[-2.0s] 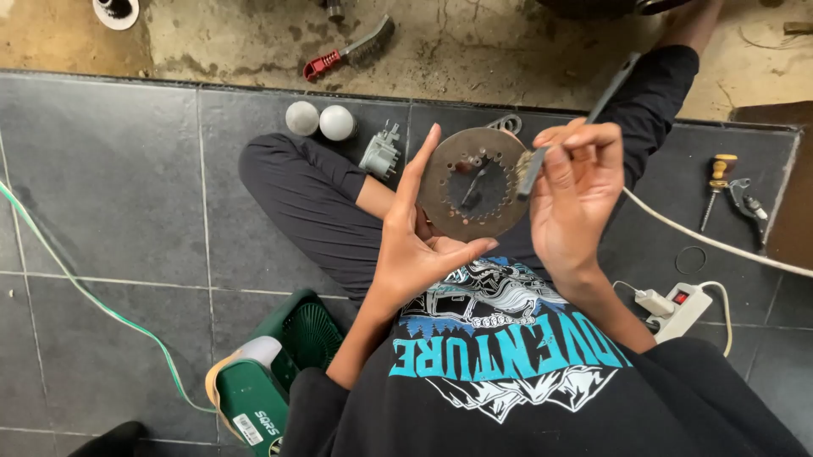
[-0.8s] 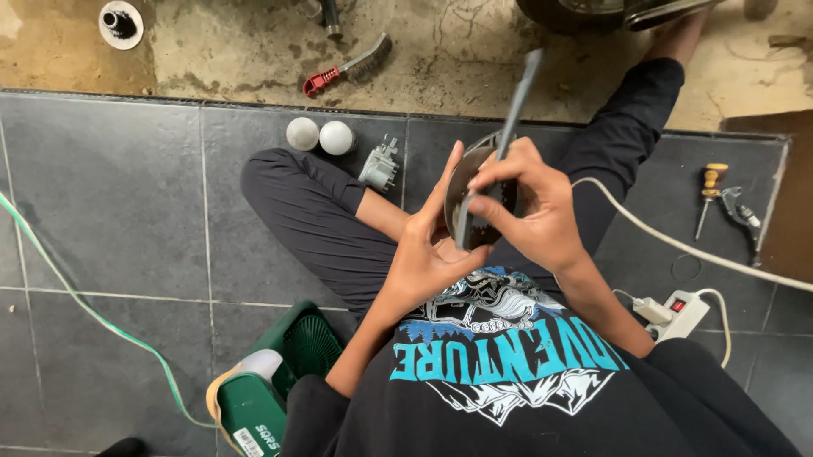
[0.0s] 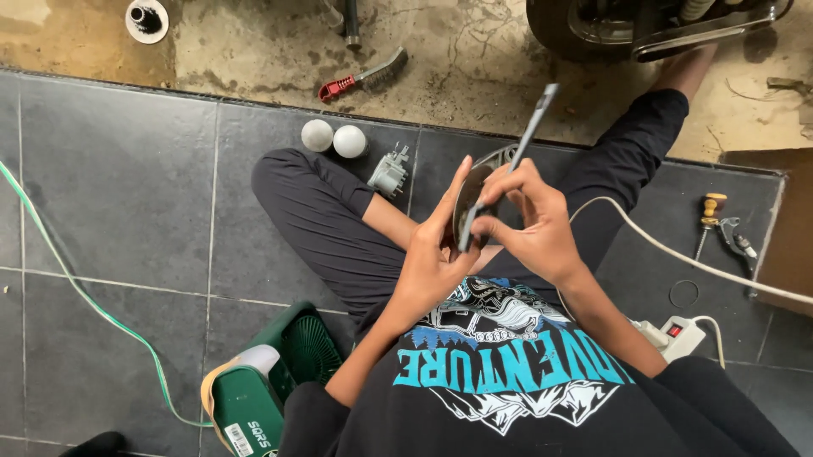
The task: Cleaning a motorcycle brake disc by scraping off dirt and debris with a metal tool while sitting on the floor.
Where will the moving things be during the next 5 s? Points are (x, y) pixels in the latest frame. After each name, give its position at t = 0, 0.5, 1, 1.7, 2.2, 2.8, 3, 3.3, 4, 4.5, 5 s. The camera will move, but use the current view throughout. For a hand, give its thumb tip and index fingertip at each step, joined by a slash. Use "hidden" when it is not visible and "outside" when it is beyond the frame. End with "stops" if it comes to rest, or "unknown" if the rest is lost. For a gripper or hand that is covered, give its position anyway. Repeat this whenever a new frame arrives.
round metal disc with toothed center hole: (475, 211) (480, 215) (475, 214) (472, 217) (466, 218) (463, 221) (467, 226) (471, 229) (473, 225) (485, 214) (480, 203)
slim gray wire brush: (511, 168) (538, 156) (524, 170) (519, 168) (521, 160) (513, 169) (517, 157) (508, 172) (511, 167) (509, 168) (523, 162)
left hand: (475, 239)/(462, 160) (479, 245)/(469, 168) (476, 250)/(465, 170) (475, 242)/(468, 168) (463, 246)/(462, 175) (458, 244)/(458, 176) (462, 249)/(462, 186) (471, 255)/(481, 238) (468, 243)/(462, 190) (485, 229)/(442, 172) (493, 226)/(503, 211)
right hand: (465, 224)/(485, 201) (483, 195)/(505, 178) (467, 219)/(485, 204) (467, 211)/(487, 197) (471, 201)/(486, 187) (457, 216)/(472, 205) (466, 196)/(483, 182) (454, 215)/(472, 202) (464, 211)/(478, 196) (475, 189)/(488, 174) (470, 184)/(488, 175)

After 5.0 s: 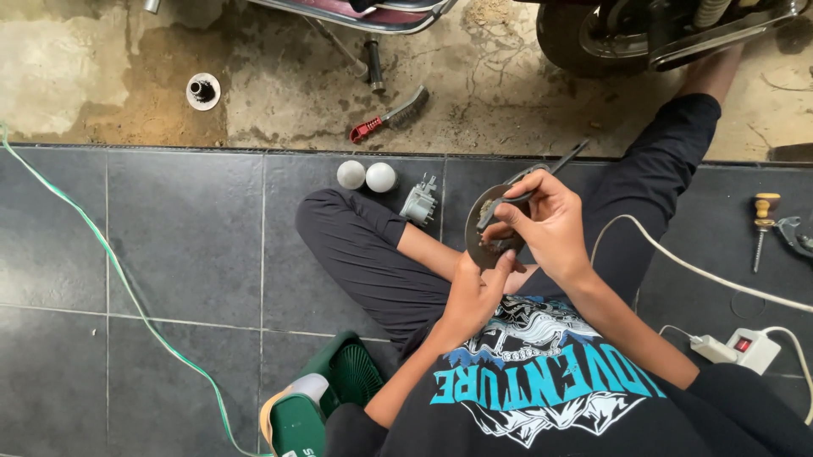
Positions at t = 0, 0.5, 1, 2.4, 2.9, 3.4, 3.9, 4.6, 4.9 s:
round metal disc with toothed center hole: (497, 228) (489, 234) (486, 228) (479, 235) (474, 231) (476, 242) (473, 226) (469, 229) (471, 233)
slim gray wire brush: (532, 187) (534, 185) (523, 207) (525, 194) (504, 213) (517, 194) (497, 211) (501, 202) (500, 211)
left hand: (511, 249)/(520, 234) (501, 260)/(510, 247) (497, 259)/(499, 270) (489, 260)/(496, 251) (483, 264)/(490, 254) (484, 270)/(489, 256) (476, 265)/(480, 247) (477, 255)/(482, 252) (475, 253)/(477, 260)
right hand: (484, 211)/(501, 202) (486, 218)/(503, 206) (472, 237)/(488, 228) (478, 217)/(494, 210) (453, 251)/(471, 236) (474, 216)/(488, 205) (460, 253)/(469, 239) (457, 231)/(474, 224) (454, 242)/(471, 230)

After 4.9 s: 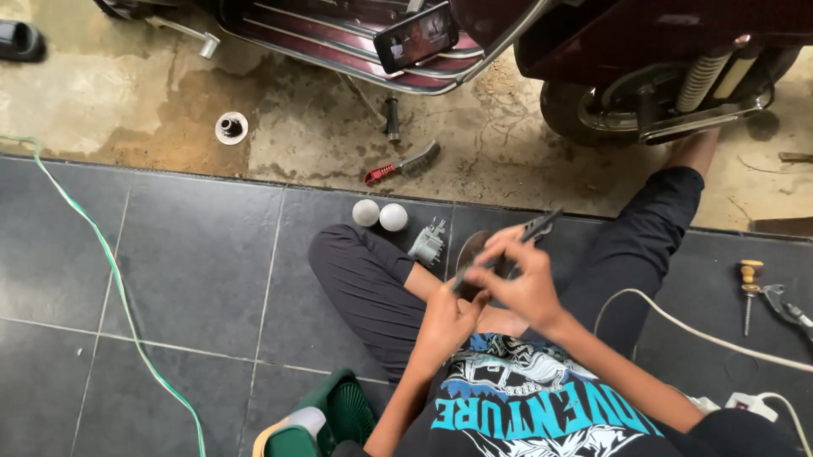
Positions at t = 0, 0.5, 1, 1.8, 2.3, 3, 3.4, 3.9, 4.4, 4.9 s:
round metal disc with toothed center hole: (480, 267) (482, 267) (477, 276) (472, 277) (480, 279) (479, 279) (480, 282) (482, 286) (496, 285) (503, 280)
slim gray wire brush: (508, 248) (514, 243) (514, 242) (500, 257) (508, 231) (505, 224) (500, 225) (496, 220) (515, 213) (521, 238)
left hand: (484, 286)/(486, 293) (489, 291)/(486, 303) (481, 294)/(485, 302) (480, 295)/(477, 309) (482, 302)/(488, 303) (481, 300)/(487, 301) (488, 302)/(488, 308) (489, 299)/(490, 306) (498, 301)/(499, 311) (507, 303)/(502, 310)
right hand: (464, 275)/(480, 264) (468, 268)/(481, 260) (471, 264)/(482, 256) (457, 292)/(470, 279) (470, 270)/(478, 257) (472, 269)/(477, 263) (467, 273)/(474, 266) (465, 260)/(469, 255) (479, 255)/(483, 247) (489, 281)/(492, 272)

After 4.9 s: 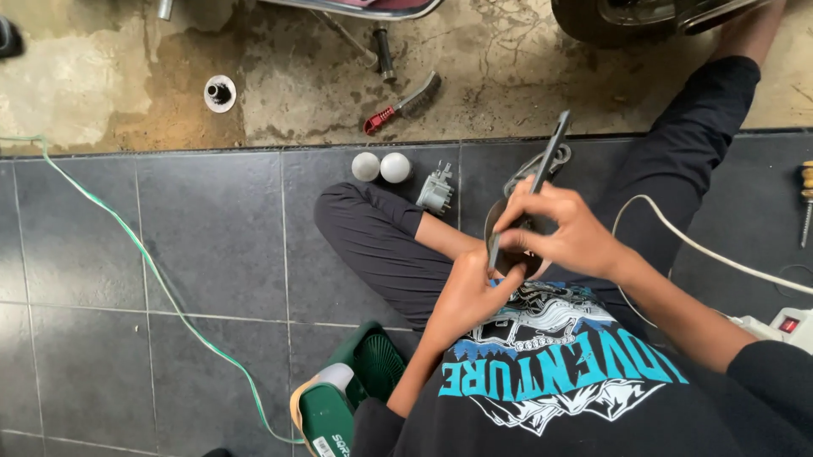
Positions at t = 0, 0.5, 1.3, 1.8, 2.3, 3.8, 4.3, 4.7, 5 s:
round metal disc with toothed center hole: (513, 239) (510, 249) (506, 251) (501, 242) (503, 251) (514, 267) (522, 269) (531, 219) (536, 219)
slim gray wire brush: (530, 190) (523, 197) (517, 189) (529, 178) (524, 181) (530, 219) (533, 208) (574, 175) (597, 167)
left hand: (518, 265)/(513, 272) (516, 265)/(497, 289) (512, 279)/(516, 264) (505, 259)/(500, 282) (509, 260)/(497, 288) (516, 291)/(518, 286) (528, 292)/(529, 295) (555, 258)/(545, 226) (533, 246)/(544, 232)
right hand: (497, 243)/(500, 233) (495, 251)/(496, 240) (490, 249)/(491, 236) (492, 228)/(495, 216) (494, 231)/(496, 220) (509, 271)/(505, 260) (519, 250)/(517, 242) (548, 184)/(549, 182) (551, 182)/(557, 177)

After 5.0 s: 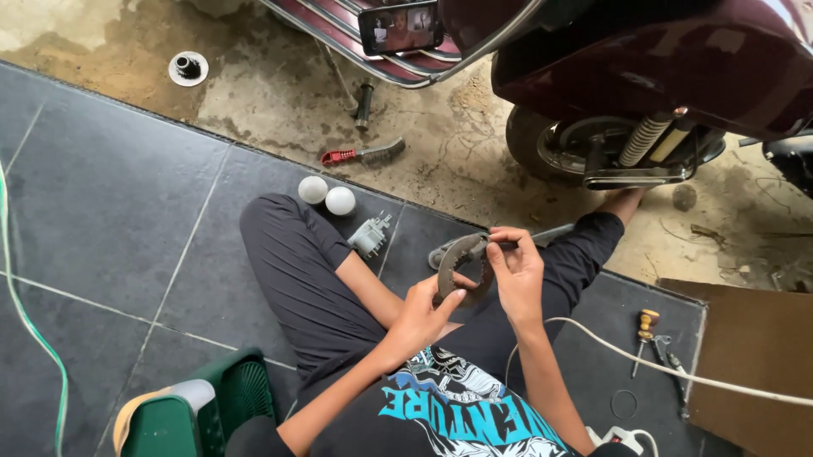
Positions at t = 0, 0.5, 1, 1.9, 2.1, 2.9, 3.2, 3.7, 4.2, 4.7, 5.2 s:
slim gray wire brush: (523, 241) (500, 239) (523, 220) (522, 230) (503, 244) (508, 229) (505, 229) (508, 236) (502, 244) (500, 236) (503, 225)
left hand: (458, 292)/(469, 283) (453, 278)/(462, 273) (455, 278)/(466, 276) (461, 279)/(468, 280) (464, 279)/(458, 281) (453, 280)/(451, 284) (450, 282)/(448, 288) (456, 285)/(457, 292) (456, 282)/(463, 284) (451, 284)/(461, 283) (448, 279)/(461, 273)
right hand: (488, 242)/(493, 240) (452, 256)/(459, 253) (472, 233)/(479, 232) (479, 235)/(483, 235) (456, 256)/(464, 254) (471, 234)/(475, 232) (467, 237)/(471, 235) (465, 244)/(469, 243) (455, 260)/(462, 257) (455, 248)/(461, 247) (457, 241)/(462, 239)

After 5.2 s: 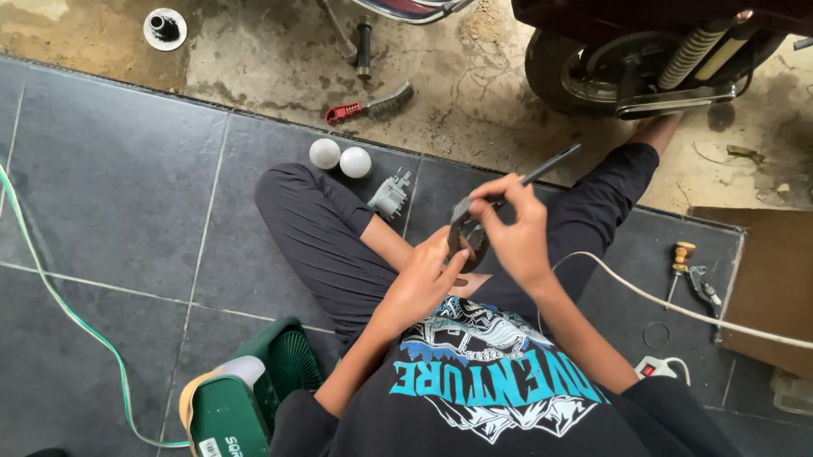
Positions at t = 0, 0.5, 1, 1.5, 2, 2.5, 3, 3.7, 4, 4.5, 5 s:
slim gray wire brush: (517, 183) (525, 176) (525, 183) (519, 189) (583, 170) (500, 247) (489, 236) (494, 239) (494, 239) (487, 252) (483, 253)
left hand: (461, 246)/(475, 238) (464, 246)/(477, 242) (462, 241)/(473, 243) (462, 242)/(466, 248) (469, 244)/(474, 248) (489, 232)/(466, 244) outside (394, 1)/outside (393, 8)/outside (398, 18)/outside (397, 13)/outside
right hand: (468, 205)/(473, 202) (476, 198)/(483, 193) (474, 209)/(480, 206) (467, 218)/(475, 214) (537, 171)/(540, 171) (499, 231)/(499, 242) (485, 239)/(478, 242) (491, 241)/(484, 243) (491, 241)/(485, 243) (485, 245)/(483, 252) (480, 248)/(476, 253)

